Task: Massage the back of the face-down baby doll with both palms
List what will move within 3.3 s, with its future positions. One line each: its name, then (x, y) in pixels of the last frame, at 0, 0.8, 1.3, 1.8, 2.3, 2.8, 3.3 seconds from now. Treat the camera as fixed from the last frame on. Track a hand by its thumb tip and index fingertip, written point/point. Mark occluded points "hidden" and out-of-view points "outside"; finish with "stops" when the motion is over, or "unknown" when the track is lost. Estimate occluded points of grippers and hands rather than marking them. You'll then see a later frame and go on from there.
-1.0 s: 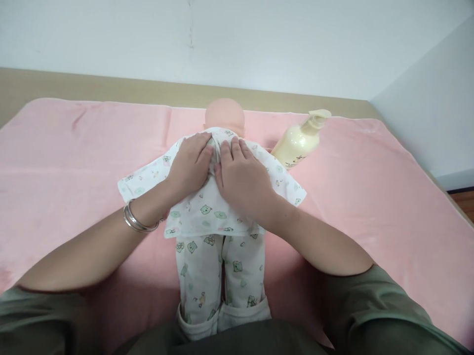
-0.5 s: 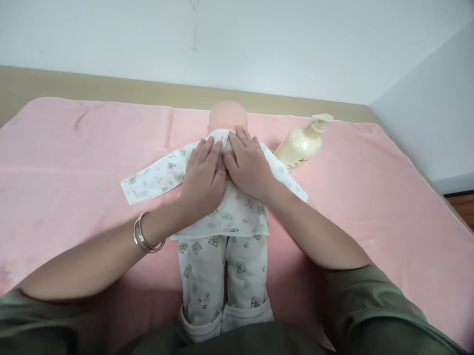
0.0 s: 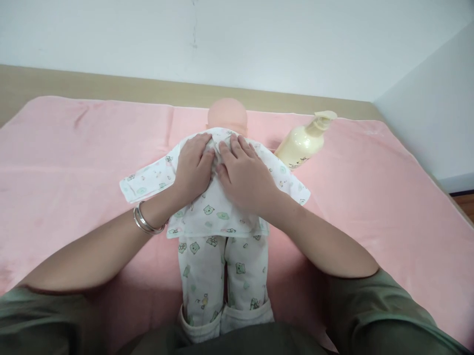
left hand: (209, 148)/(215, 137) (210, 149)/(219, 138) (210, 148)/(218, 138) (211, 149)/(219, 139) (210, 148)/(220, 139) (213, 140)/(218, 136) (285, 97)/(296, 98)
right hand: (218, 163)/(219, 139) (223, 159)/(214, 137) (227, 154)/(215, 136) (230, 151)/(215, 136) (223, 156)/(211, 147) (227, 182)/(218, 149) (309, 78)/(302, 74)

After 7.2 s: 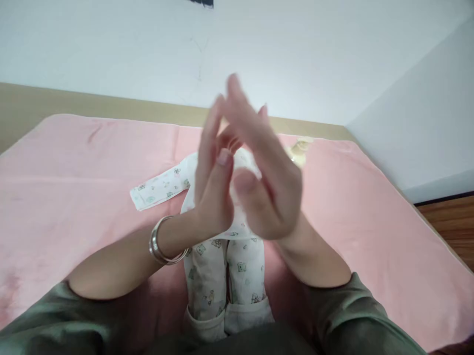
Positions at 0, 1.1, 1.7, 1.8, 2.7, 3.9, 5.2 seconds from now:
left hand: (234, 142)/(237, 95) (207, 162)/(213, 155) (207, 162)/(214, 156) (207, 163)/(214, 155) (212, 165)/(218, 158) (208, 162)/(214, 151) (217, 157)/(218, 149)
right hand: (243, 162)/(211, 100) (221, 163)/(212, 152) (216, 191)/(209, 171) (221, 178)/(212, 167) (228, 165)/(225, 150) (217, 182)/(212, 160) (226, 178)/(231, 158)

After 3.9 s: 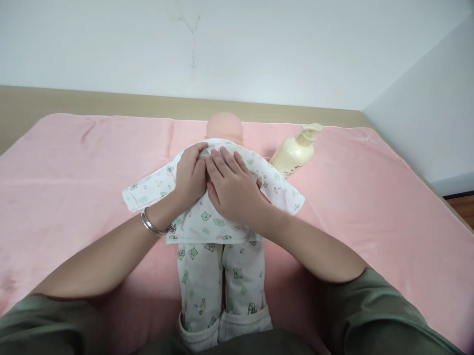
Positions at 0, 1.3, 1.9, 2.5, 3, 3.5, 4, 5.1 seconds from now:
left hand: (201, 158)/(209, 146) (211, 152)/(213, 144) (213, 160)/(213, 146) (221, 170)/(217, 151) (215, 164)/(215, 147) (219, 167)/(216, 148) unknown
right hand: (210, 181)/(205, 156) (220, 176)/(227, 153) (220, 164)/(230, 146) (229, 157)/(230, 141) (232, 154)/(227, 163) (232, 154)/(228, 146) (226, 166)/(226, 157) (225, 157)/(232, 152)

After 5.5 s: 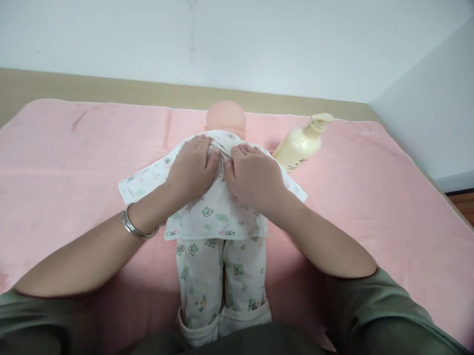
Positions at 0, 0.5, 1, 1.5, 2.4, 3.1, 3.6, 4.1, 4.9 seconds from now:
left hand: (216, 149)/(211, 139) (219, 156)/(215, 141) (216, 156)/(211, 139) (220, 158)/(214, 142) (216, 151)/(212, 139) (214, 147)/(213, 138) (217, 155)/(214, 145) (212, 148)/(215, 149) unknown
right hand: (228, 158)/(233, 150) (228, 151)/(239, 141) (225, 155)/(234, 150) (226, 151)/(235, 138) (223, 151)/(234, 148) (224, 163)/(230, 148) (227, 151)/(234, 144) (218, 153)/(234, 140) (218, 158)/(227, 143)

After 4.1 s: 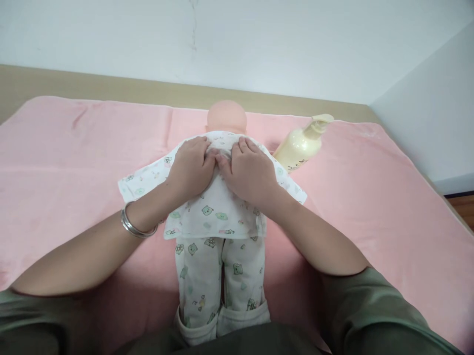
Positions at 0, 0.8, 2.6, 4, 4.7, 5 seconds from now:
right hand: (219, 153)/(234, 140) (218, 158)/(227, 142) (215, 148)/(223, 109) (228, 153)/(219, 122) (217, 163)/(211, 146) (214, 171)/(206, 149)

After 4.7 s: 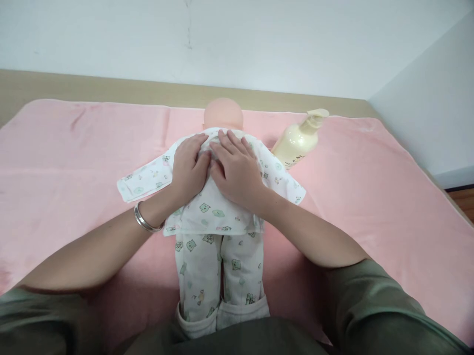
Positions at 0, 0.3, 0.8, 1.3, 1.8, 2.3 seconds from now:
right hand: (215, 160)/(209, 144) (211, 168)/(203, 147) (221, 149)/(225, 129) (276, 147)/(255, 107) (287, 109)/(285, 126) (298, 104)/(297, 119)

